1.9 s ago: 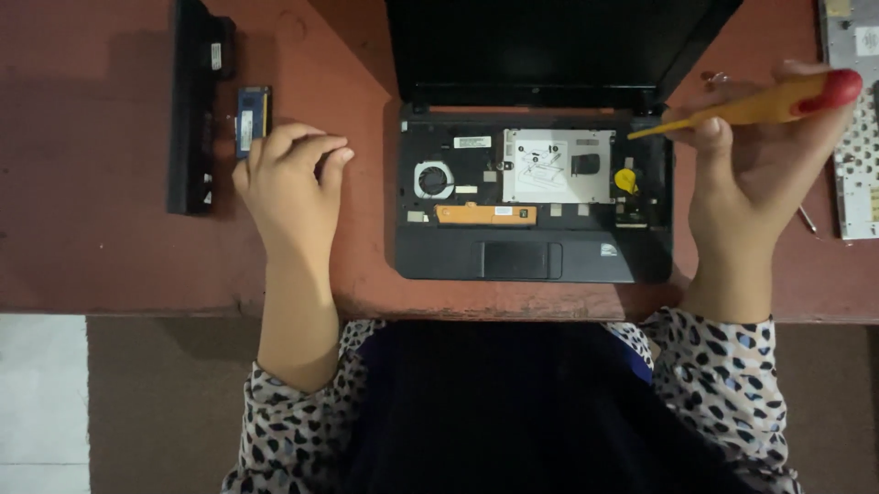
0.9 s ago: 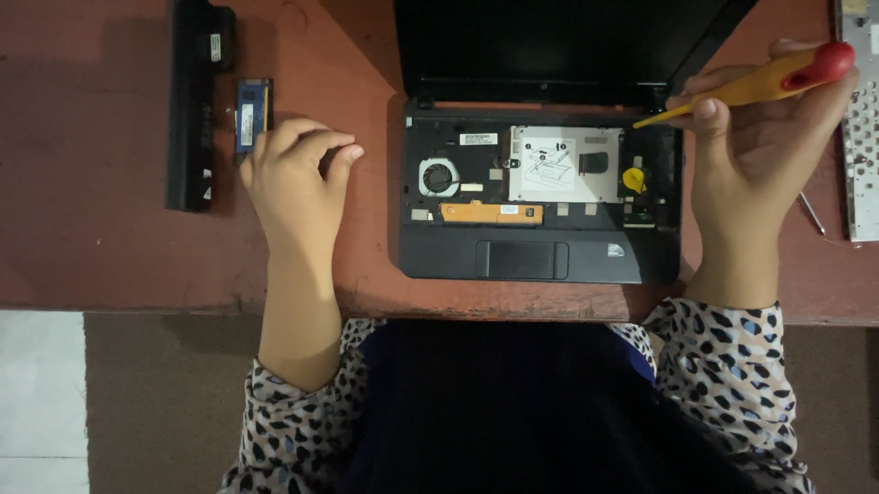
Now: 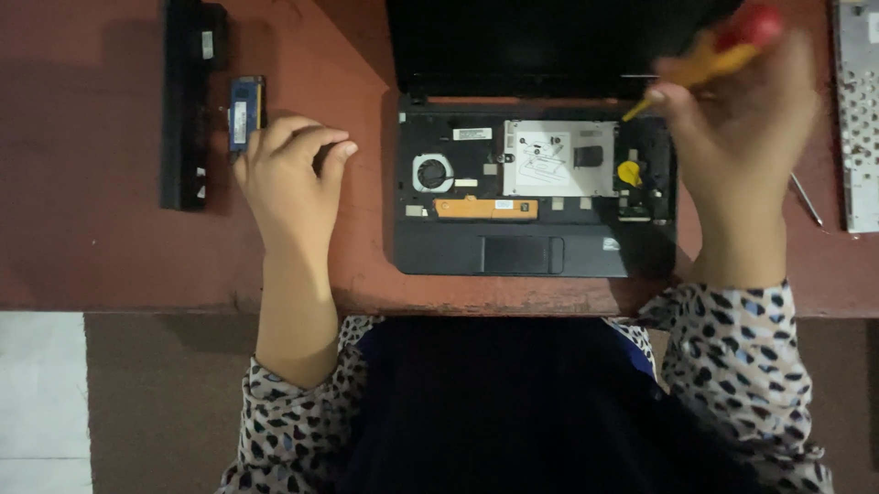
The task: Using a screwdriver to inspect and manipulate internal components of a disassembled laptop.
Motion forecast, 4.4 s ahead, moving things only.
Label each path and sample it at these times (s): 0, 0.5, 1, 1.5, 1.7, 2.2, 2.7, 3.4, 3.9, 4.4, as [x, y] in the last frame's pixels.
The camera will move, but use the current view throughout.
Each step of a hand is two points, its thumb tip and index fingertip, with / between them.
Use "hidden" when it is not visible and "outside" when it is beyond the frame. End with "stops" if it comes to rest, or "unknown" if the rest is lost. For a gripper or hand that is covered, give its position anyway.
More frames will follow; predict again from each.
yellow screwdriver with red cap: [703, 65] [706, 64] [704, 43] [715, 57] [694, 41] [717, 50] [733, 49] [735, 54] [701, 41] [731, 62]
left hand: [347, 146]/[345, 140] [354, 118]/[355, 120] [320, 87]/[332, 77] [293, 75]/[303, 68] [288, 74]/[296, 61] [287, 77]/[300, 62] [286, 81]/[305, 68] [507, 161]/[510, 148] stops
right hand: [649, 81]/[710, 45] [669, 69]/[673, 65] [686, 68]/[680, 31] [662, 63]/[683, 50] [659, 68]/[707, 11] [666, 65]/[694, 25] [694, 57]/[717, 23] [683, 67]/[707, 48] [667, 64]/[688, 27] [672, 72]/[701, 33]

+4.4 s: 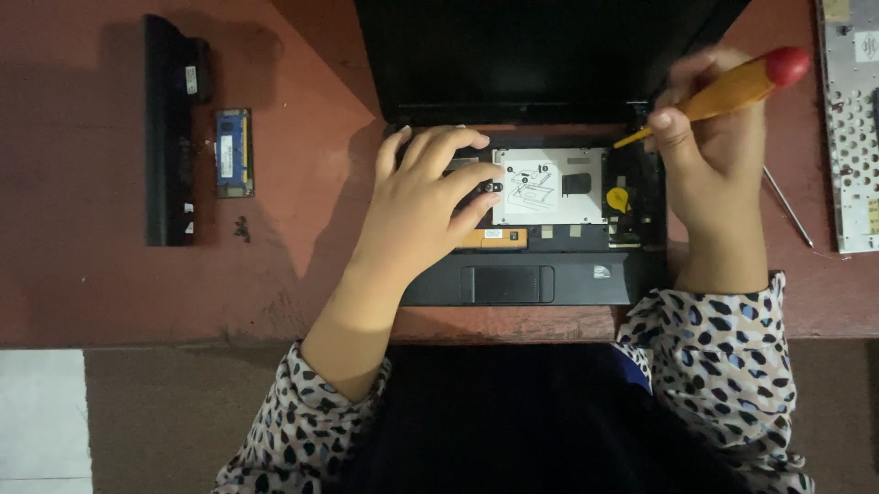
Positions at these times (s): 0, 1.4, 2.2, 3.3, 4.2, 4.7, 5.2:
yellow screwdriver with red cap: [714, 100] [715, 76] [733, 85] [768, 76] [696, 188] [681, 174] [681, 174]
screwdriver with clear and blue handle: [769, 176] [769, 176] [769, 176] [769, 176] [769, 176] [785, 175] [872, 176]
left hand: [492, 195]/[493, 178] [493, 197]/[494, 180] [594, 198]/[579, 147] [281, 101]/[289, 97] [452, 193]/[427, 130] [457, 199]/[423, 130] [550, 193]/[516, 129]
right hand: [656, 109]/[684, 70] [686, 91]/[692, 52] [712, 97]/[732, 60] [749, 93]/[778, 54] [703, 203]/[680, 195] [776, 195]/[759, 167] [816, 183]/[800, 157]

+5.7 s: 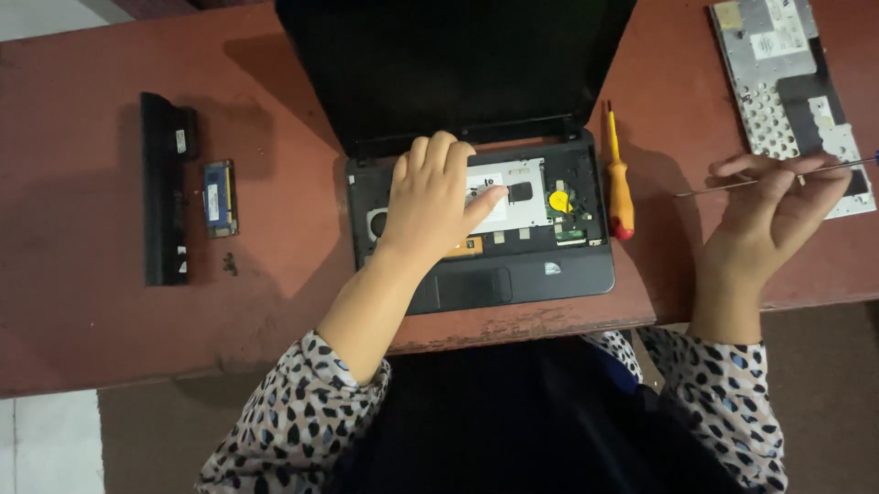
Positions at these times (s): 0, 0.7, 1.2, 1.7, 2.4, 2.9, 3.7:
screwdriver with clear and blue handle: [810, 170] [722, 103] [732, 195] [825, 141] [817, 161] [775, 187] [724, 229]
left hand: [499, 190]/[466, 157] [518, 203]/[492, 147] [576, 316]/[565, 230] [577, 294]/[568, 236] [578, 299]/[565, 241] [582, 303]/[557, 245] [579, 302]/[553, 246]
right hand: [789, 165]/[786, 164] [677, 98]/[710, 96] [692, 212]/[714, 217] [698, 203]/[724, 215] [687, 211]/[705, 221] [682, 209]/[708, 214] [695, 229]/[712, 236]

